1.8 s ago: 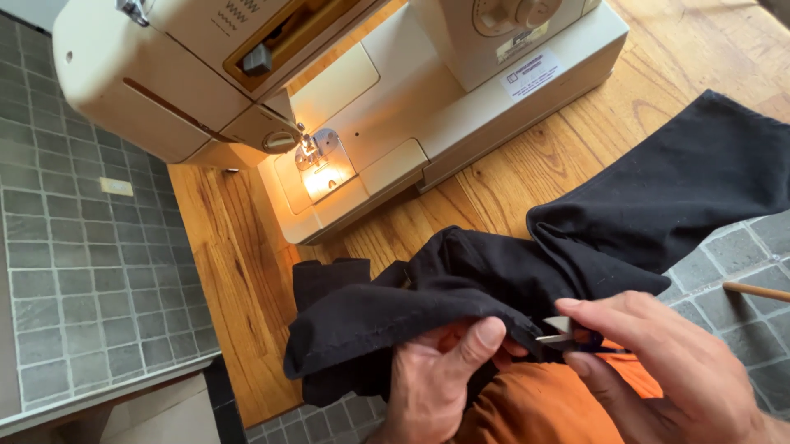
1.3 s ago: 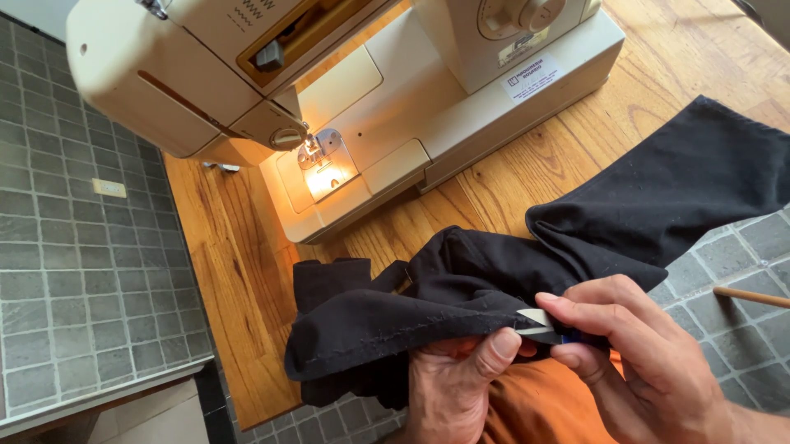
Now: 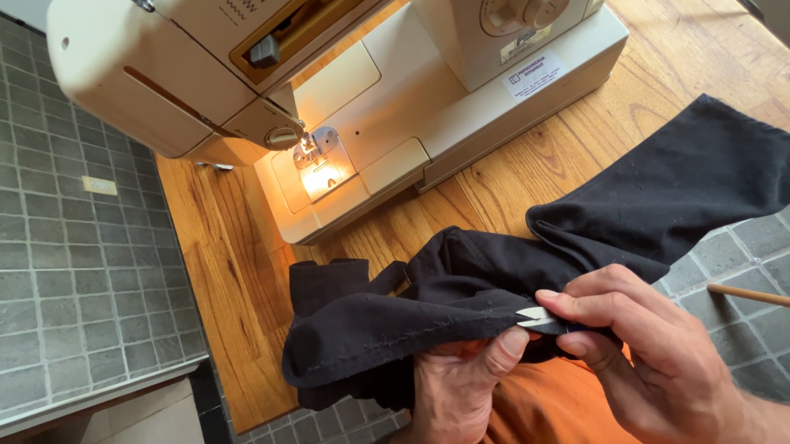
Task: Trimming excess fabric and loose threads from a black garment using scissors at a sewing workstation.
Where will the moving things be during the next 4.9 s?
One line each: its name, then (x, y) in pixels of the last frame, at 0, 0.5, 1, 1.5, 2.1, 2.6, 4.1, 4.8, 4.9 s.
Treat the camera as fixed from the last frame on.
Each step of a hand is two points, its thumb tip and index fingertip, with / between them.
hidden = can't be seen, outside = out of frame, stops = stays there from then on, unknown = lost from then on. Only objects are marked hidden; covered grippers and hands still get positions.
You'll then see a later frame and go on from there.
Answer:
black garment: (481, 284) (481, 282) (480, 282) (465, 288) (455, 293) (447, 296) (433, 302) stops
thread snips with dark blue handle: (559, 323) (593, 305) (570, 317) (564, 313) (498, 338) (497, 323) (494, 326) (492, 322) (512, 298)
left hand: (525, 332)/(517, 311) (521, 327)/(514, 298) (535, 330)/(527, 313) (455, 334)/(443, 331) (455, 350)/(465, 339) (456, 352)/(463, 336) (471, 345)/(468, 323) stops
right hand: (574, 335)/(550, 294) (594, 322)/(578, 279) (573, 334)/(555, 288) (566, 329)/(541, 291) (508, 350)/(478, 318) (510, 337)/(483, 304) (507, 330)/(483, 304) (504, 324)/(485, 305) (512, 332)/(493, 291)

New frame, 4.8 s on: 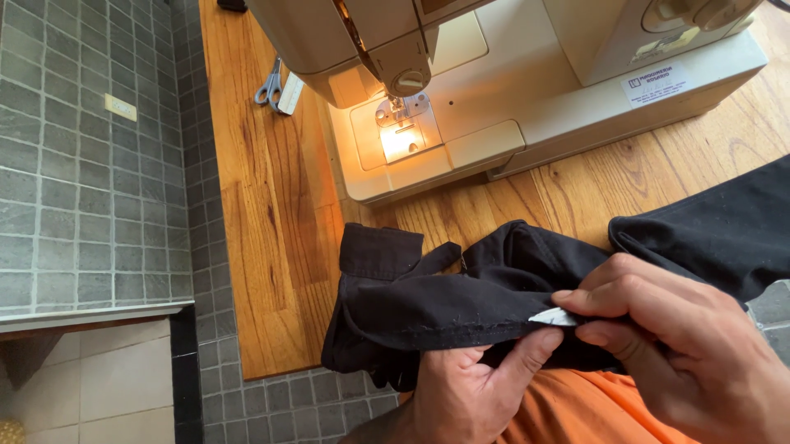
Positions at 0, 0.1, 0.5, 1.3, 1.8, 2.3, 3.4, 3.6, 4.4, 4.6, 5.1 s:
thread snips with dark blue handle: (573, 319) (599, 300) (649, 314) (600, 317) (595, 321) (600, 315) (577, 325) stops
left hand: (552, 334)/(540, 314) (551, 333)/(537, 314) (537, 325)/(538, 316) (541, 329)/(550, 321) (541, 328)/(545, 317) (543, 332)/(546, 324) (538, 340)/(541, 330) (543, 340)/(543, 330) (548, 338)/(548, 323) (550, 337)/(549, 329) (554, 340)/(554, 327)
right hand: (588, 323)/(565, 301) (594, 333)/(575, 290) (600, 316)/(605, 312) (607, 328)/(585, 290) (601, 333)/(578, 298) (605, 327)/(591, 307) (584, 338)/(563, 309) (582, 334)/(568, 310) (585, 335)/(572, 307) (585, 332)/(571, 307) (588, 333)/(569, 300)

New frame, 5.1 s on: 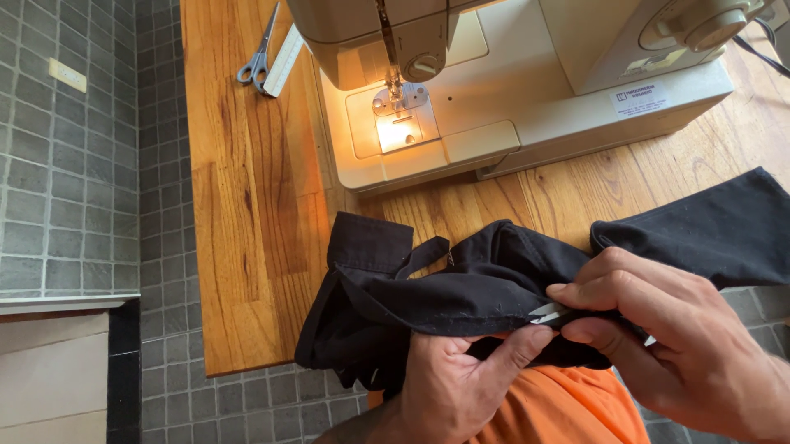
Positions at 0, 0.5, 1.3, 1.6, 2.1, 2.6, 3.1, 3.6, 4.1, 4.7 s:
thread snips with dark blue handle: (565, 313) (555, 312) (555, 312) (552, 310) (554, 312) (547, 312) (601, 297) (595, 289) (568, 309) (563, 309)
left hand: (547, 332)/(545, 320) (545, 329)/(543, 317) (543, 327)/(537, 303) (545, 327)/(537, 300) (546, 326)/(539, 301) (552, 327)/(539, 303) (520, 319)/(520, 313) (498, 314)/(513, 316) (527, 319)/(532, 323) (528, 322)/(527, 333)
right hand: (577, 327)/(559, 295) (569, 321)/(554, 301) (566, 326)/(549, 297) (564, 322)/(549, 299) (565, 325)/(545, 294) (556, 321)/(545, 301) (567, 303)/(577, 312) (603, 318)/(568, 256) (578, 327)/(553, 283) (574, 322)/(552, 294)

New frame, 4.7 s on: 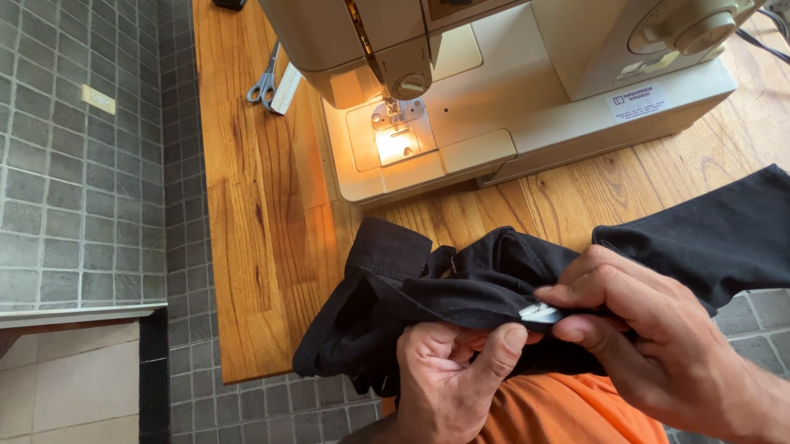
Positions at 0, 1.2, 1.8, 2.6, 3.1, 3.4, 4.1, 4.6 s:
black garment: (494, 291) (490, 295) (489, 294) (485, 302) (483, 282) (486, 275) (479, 284) (480, 283)
thread snips with dark blue handle: (557, 314) (557, 317) (555, 312) (619, 347) (617, 303) (608, 299) (555, 314) (550, 317)
left hand: (521, 328)/(522, 339) (532, 327)/(523, 338) (535, 327)/(531, 322) (450, 327)/(441, 337) (403, 270)/(442, 287) (500, 305)/(507, 297) (507, 327)/(520, 319) (509, 329)/(521, 320)
right hand: (566, 328)/(546, 300) (570, 331)/(549, 296) (569, 322)/(553, 300) (563, 328)/(562, 309) (569, 300)/(573, 300) (565, 303)/(568, 301) (556, 339)/(538, 280) (553, 339)/(534, 293)

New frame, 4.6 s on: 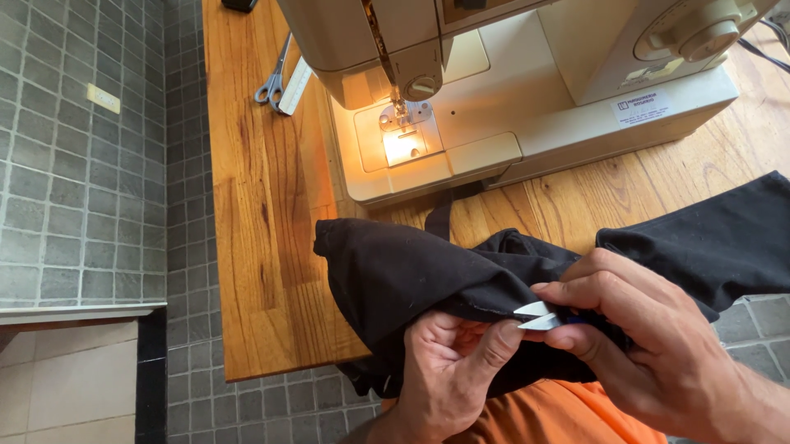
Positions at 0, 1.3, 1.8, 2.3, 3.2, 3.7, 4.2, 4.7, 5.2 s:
black garment: (488, 284) (485, 287) (485, 289) (486, 288) (491, 297) (498, 269) (501, 281) (499, 290) (496, 291)
thread snips with dark blue handle: (558, 317) (565, 314) (561, 313) (554, 314) (610, 296) (617, 314) (597, 346) (641, 297) (623, 286)
left hand: (517, 329)/(528, 320) (529, 326)/(533, 323) (533, 325)/(531, 313) (534, 329)/(529, 317) (417, 302)/(381, 322) (488, 283)/(501, 308) (490, 304)/(489, 318) (497, 329)/(472, 323) (518, 335)/(476, 327)
right hand: (561, 339)/(542, 293) (571, 329)/(558, 300) (564, 329)/(550, 294) (560, 330)/(545, 298) (573, 296)/(594, 315) (584, 312)/(594, 330) (565, 340)/(568, 340) (569, 296)/(562, 300) (554, 273)/(551, 278)

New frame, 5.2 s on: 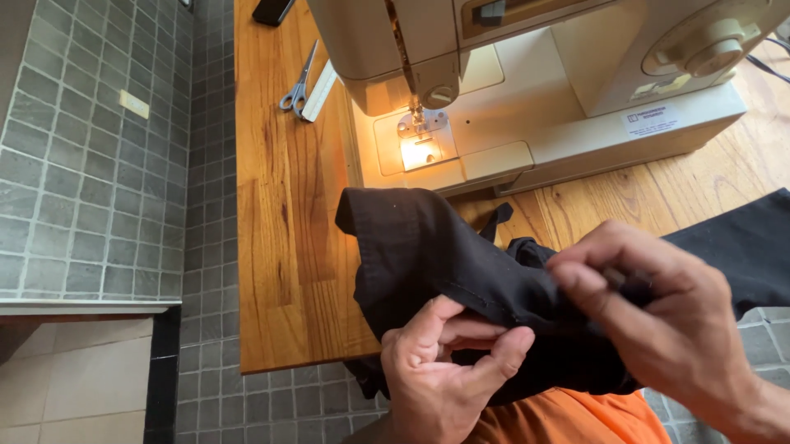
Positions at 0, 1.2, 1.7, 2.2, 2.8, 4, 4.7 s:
thread snips with dark blue handle: (630, 287) (563, 317) (559, 317) (563, 318) (565, 317) (585, 325) (563, 309)
left hand: (527, 332)/(486, 323) (528, 323)/(497, 297) (530, 324)/(498, 298) (534, 326)/(500, 300) (540, 327)/(503, 304) (543, 317)/(504, 294) (541, 312)/(503, 299)
right hand: (563, 274)/(560, 279) (574, 339)/(559, 298) (570, 339)/(554, 296) (571, 334)/(555, 300) (574, 335)/(557, 301) (592, 338)/(585, 301) (576, 326)/(562, 291)

